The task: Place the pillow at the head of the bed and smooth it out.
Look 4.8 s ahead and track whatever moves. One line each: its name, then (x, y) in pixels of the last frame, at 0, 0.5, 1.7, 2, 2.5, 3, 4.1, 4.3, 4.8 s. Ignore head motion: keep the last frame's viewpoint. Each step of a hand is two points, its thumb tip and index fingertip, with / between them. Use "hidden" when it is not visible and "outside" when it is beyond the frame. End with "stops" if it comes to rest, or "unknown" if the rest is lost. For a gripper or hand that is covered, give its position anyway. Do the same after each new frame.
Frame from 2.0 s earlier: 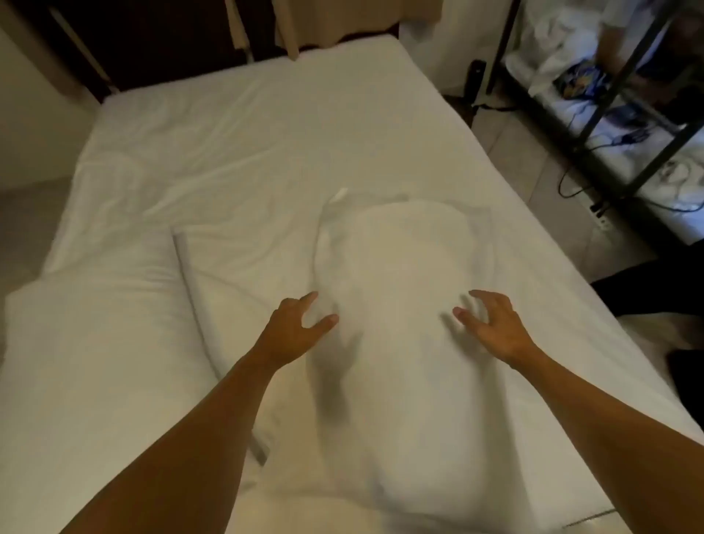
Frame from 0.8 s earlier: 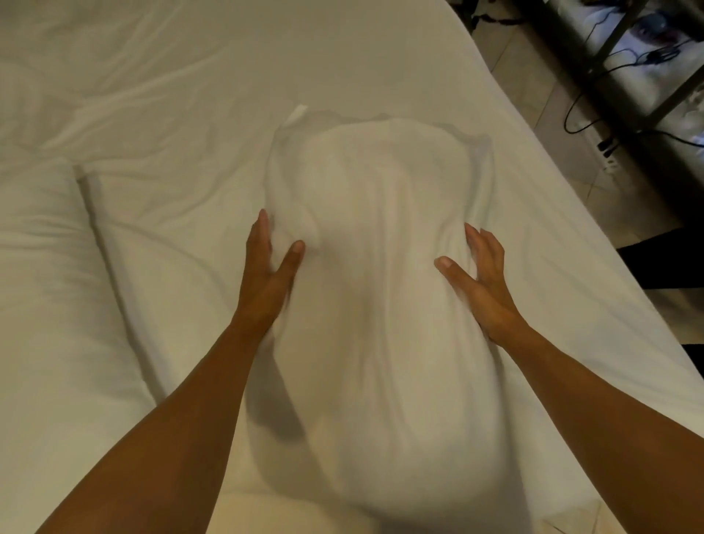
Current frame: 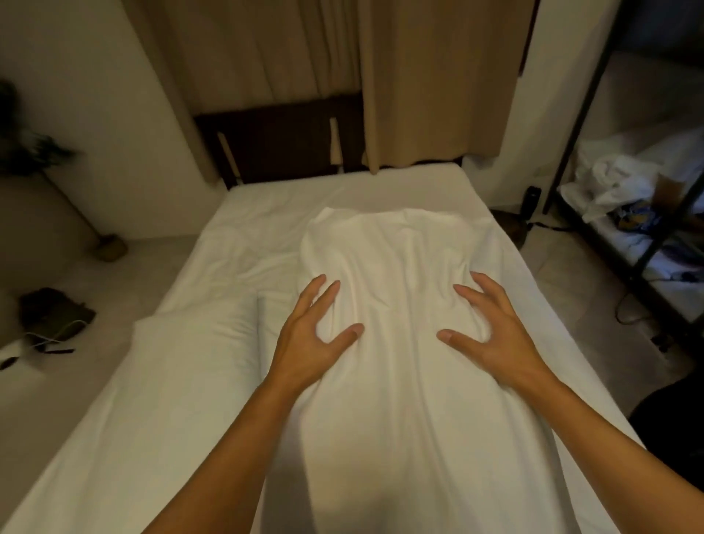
white pillow with loose pillowcase: (409, 380) outside hidden hidden outside outside outside outside outside
left hand: (360, 326)/(337, 280) outside unknown
right hand: (443, 334)/(455, 285) (90, 280)/(115, 185) unknown

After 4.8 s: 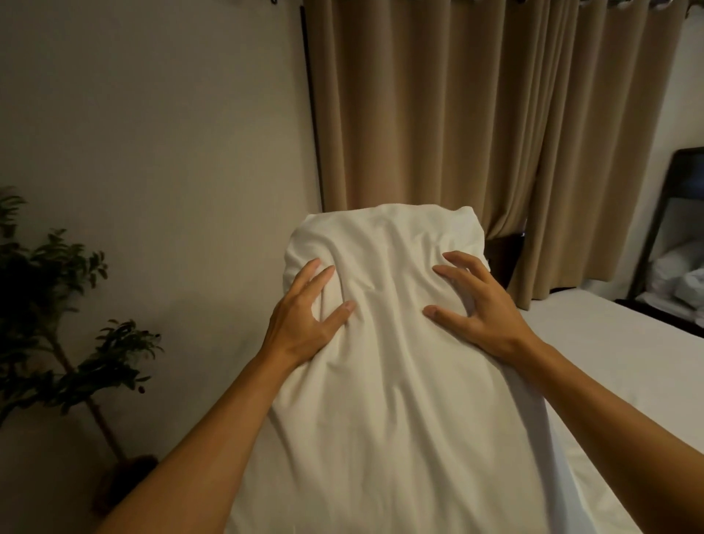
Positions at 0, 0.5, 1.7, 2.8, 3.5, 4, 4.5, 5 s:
white pillow with loose pillowcase: (394, 369) (395, 293) (460, 236) (510, 220) (568, 262) (562, 281) (559, 289) (558, 296)
left hand: (350, 302)/(330, 264) (376, 252)/(370, 232) (458, 215)/(462, 205) (512, 207)/(519, 199) (568, 246)/(572, 242) (564, 265)/(566, 259) (560, 274)/(562, 268) (558, 281)/(560, 275)
right hand: (428, 307)/(433, 268) (422, 258)/(434, 236) (485, 222)/(500, 211) (532, 214)/(547, 206) (591, 255)/(603, 251) (586, 273)/(597, 270) (581, 282)/(592, 281) (580, 289)/(592, 288)

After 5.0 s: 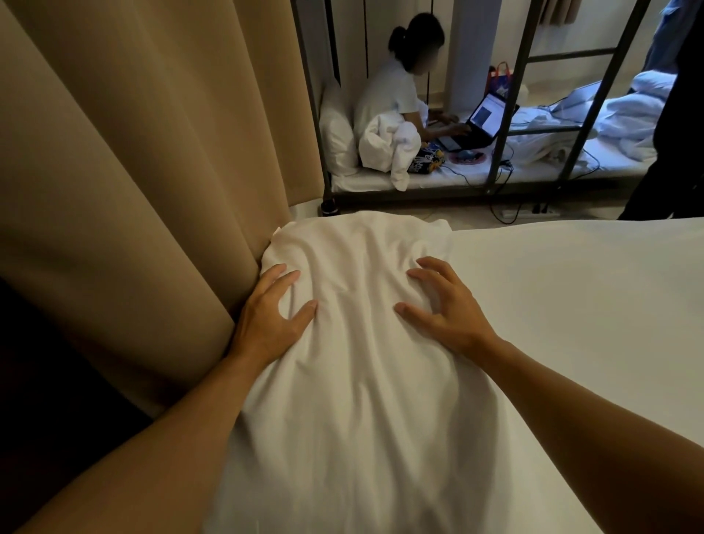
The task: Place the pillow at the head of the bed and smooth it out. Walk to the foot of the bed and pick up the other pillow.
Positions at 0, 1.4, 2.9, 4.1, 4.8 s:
white pillow with loose pillowcase: (357, 363) (376, 373) stops
left hand: (312, 304)/(298, 275) (337, 302)/(329, 275) (293, 402)/(279, 365) (317, 308)/(301, 279) unknown
right hand: (398, 306)/(406, 275) (383, 297)/(392, 271) (424, 399)/(438, 356) (398, 307)/(415, 288) unknown

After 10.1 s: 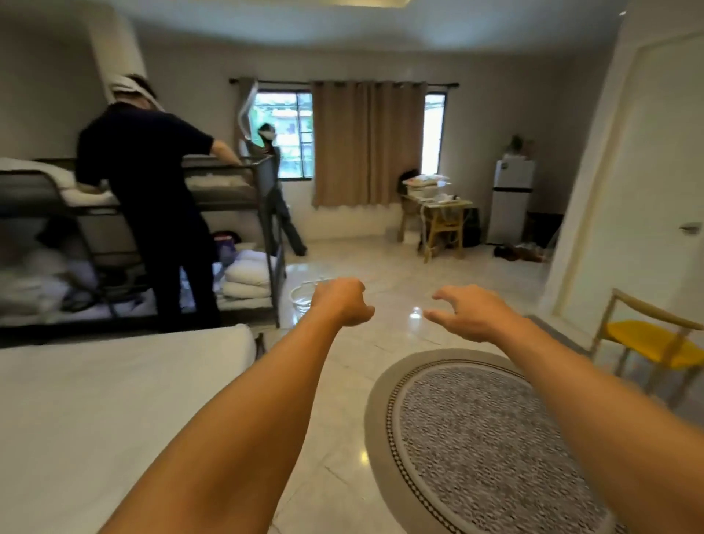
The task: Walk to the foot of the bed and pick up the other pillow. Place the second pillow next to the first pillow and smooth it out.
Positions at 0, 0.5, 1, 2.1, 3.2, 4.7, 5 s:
left hand: (372, 306)/(360, 287) (217, 333)/(192, 322) outside outside outside outside outside
right hand: (422, 310)/(431, 293) (263, 309)/(261, 294) (65, 401)/(55, 384) outside outside outside outside

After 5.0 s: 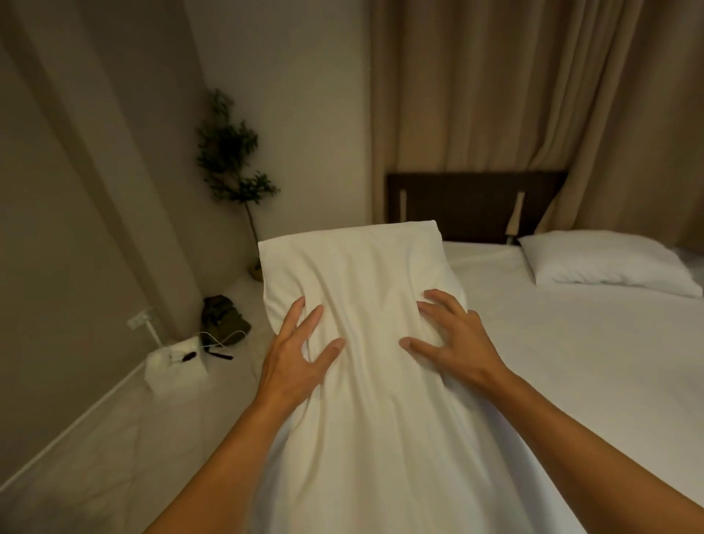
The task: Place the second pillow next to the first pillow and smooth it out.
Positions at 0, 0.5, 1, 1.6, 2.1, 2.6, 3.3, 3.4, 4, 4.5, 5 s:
white pillow with square corners: (372, 380) (182, 335) outside outside outside (91, 202) (242, 179) (256, 174) (333, 176) (384, 176) (429, 184)
left hand: (340, 342)/(321, 304) (93, 283)/(83, 236) outside outside outside (50, 168)/(54, 153) (218, 149)/(224, 139) (231, 146)/(238, 135) (314, 146)/(320, 136) (367, 140)/(376, 133) (414, 143)/(424, 137)
right hand: (405, 338)/(414, 302) (195, 269)/(226, 219) outside outside outside (91, 168)/(118, 155) (236, 150)/(256, 142) (245, 146)/(268, 139) (320, 145)/(343, 144) (375, 143)/(395, 142) (417, 147)/(434, 145)

